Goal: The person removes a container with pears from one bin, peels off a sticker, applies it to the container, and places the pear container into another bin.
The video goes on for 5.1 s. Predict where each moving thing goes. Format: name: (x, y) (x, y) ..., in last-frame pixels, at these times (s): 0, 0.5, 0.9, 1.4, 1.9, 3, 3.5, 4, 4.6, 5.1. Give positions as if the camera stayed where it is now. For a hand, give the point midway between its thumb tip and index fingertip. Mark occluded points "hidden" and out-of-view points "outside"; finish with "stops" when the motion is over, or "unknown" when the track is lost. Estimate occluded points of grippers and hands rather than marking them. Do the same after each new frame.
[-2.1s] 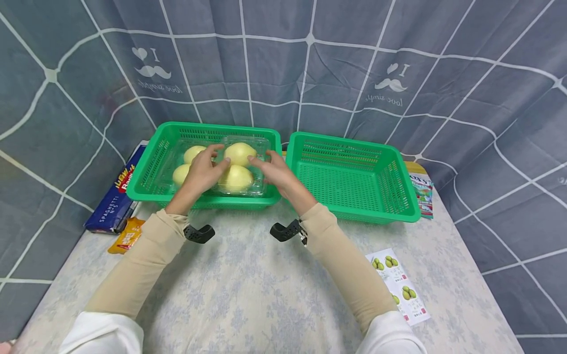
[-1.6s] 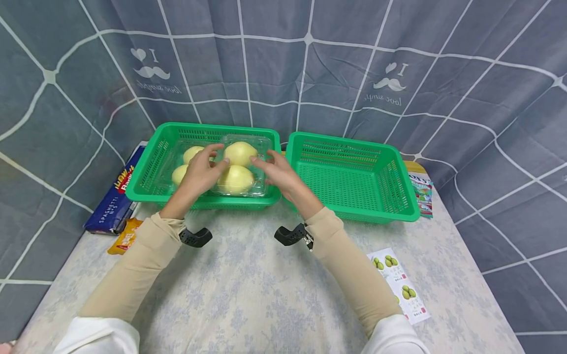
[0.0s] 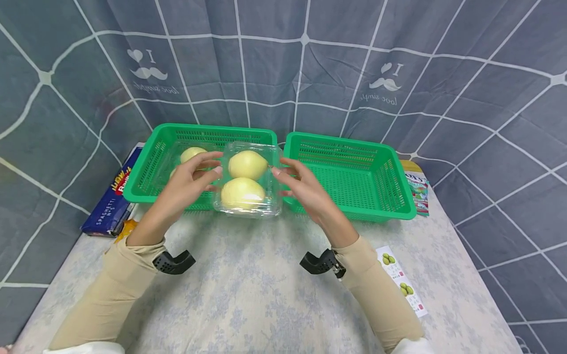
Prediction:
clear plastic container with two pears: (247, 179) (253, 202) (254, 222) (260, 253) (264, 261) (263, 253) (263, 245) stops
left hand: (219, 160) (222, 181) (223, 201) (230, 230) (235, 239) (233, 233) stops
right hand: (274, 163) (287, 183) (295, 202) (299, 230) (299, 243) (297, 239) (295, 240) (318, 243) (382, 274) (379, 275)

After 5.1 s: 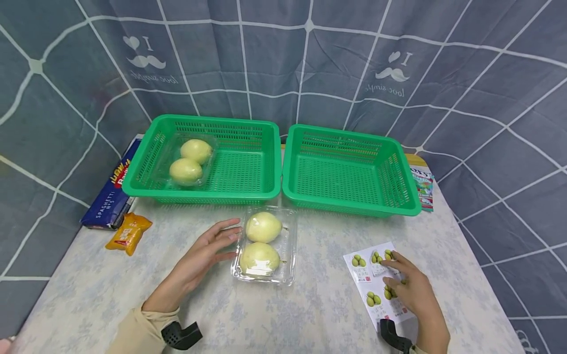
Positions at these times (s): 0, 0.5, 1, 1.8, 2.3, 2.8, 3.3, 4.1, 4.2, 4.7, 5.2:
pear label sticker: (379, 265) (389, 252) (391, 254) (347, 238) (281, 240) (281, 244) (281, 252) (274, 239) (273, 239) (270, 236) (270, 234)
left hand: (233, 227) (233, 228) (232, 227) (237, 225) (279, 256) (277, 249) (275, 263) (260, 235) (259, 234) (259, 229) (258, 225)
right hand: (381, 272) (389, 260) (392, 256) (346, 252) (281, 255) (270, 256) (283, 243) (282, 236) (282, 237) (281, 235) (280, 231)

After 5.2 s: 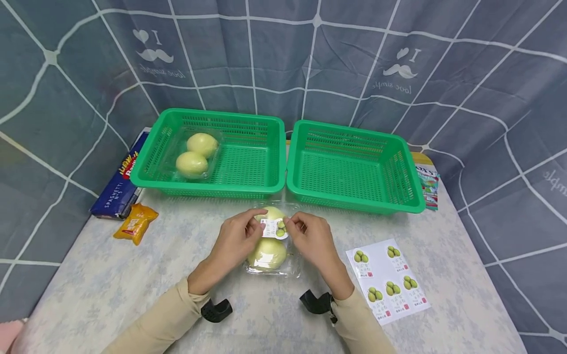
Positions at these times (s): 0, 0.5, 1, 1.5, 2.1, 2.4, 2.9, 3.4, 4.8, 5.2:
left hand: (262, 219) (261, 220) (264, 222) (264, 223) (262, 224) (261, 224) (260, 218) (268, 229) (266, 235) (260, 230)
right hand: (283, 226) (284, 229) (286, 231) (287, 231) (285, 231) (287, 232) (289, 228) (272, 233) (274, 242) (282, 240)

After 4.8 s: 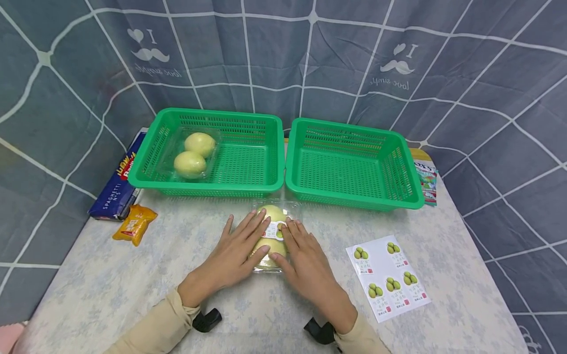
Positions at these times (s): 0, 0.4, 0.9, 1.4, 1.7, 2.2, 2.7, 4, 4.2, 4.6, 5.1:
left hand: (265, 234) (260, 229) (265, 234) (252, 224) (246, 220) stops
right hand: (274, 240) (282, 239) (279, 239) (290, 235) (293, 232) (297, 228) (303, 225) (300, 227) (302, 227) (308, 228) (313, 229)

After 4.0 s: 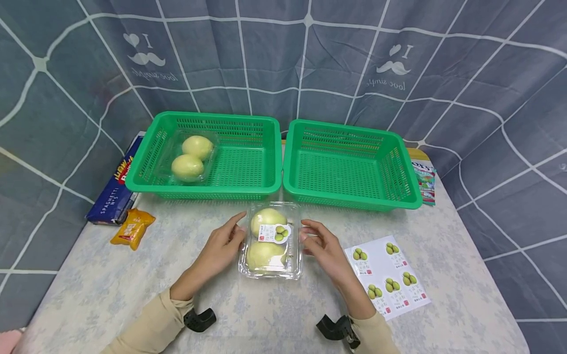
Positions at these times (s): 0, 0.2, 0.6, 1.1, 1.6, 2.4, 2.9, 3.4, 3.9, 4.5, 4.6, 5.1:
clear plastic container with two pears: (270, 241) (271, 241) (275, 241) (277, 240) (279, 240) (288, 235) (302, 224) (307, 201) (311, 179) (316, 160) stops
pear label sticker: (274, 234) (275, 234) (279, 233) (280, 232) (283, 231) (294, 227) (307, 215) (313, 192) (318, 168) (321, 148) stops
left hand: (241, 220) (242, 220) (243, 221) (244, 222) (247, 220) (255, 216) (269, 203) (274, 180) (281, 158) (289, 144) (291, 144) (299, 149)
right hand: (298, 228) (300, 228) (306, 230) (311, 231) (312, 231) (323, 227) (338, 216) (341, 193) (343, 168) (347, 148) stops

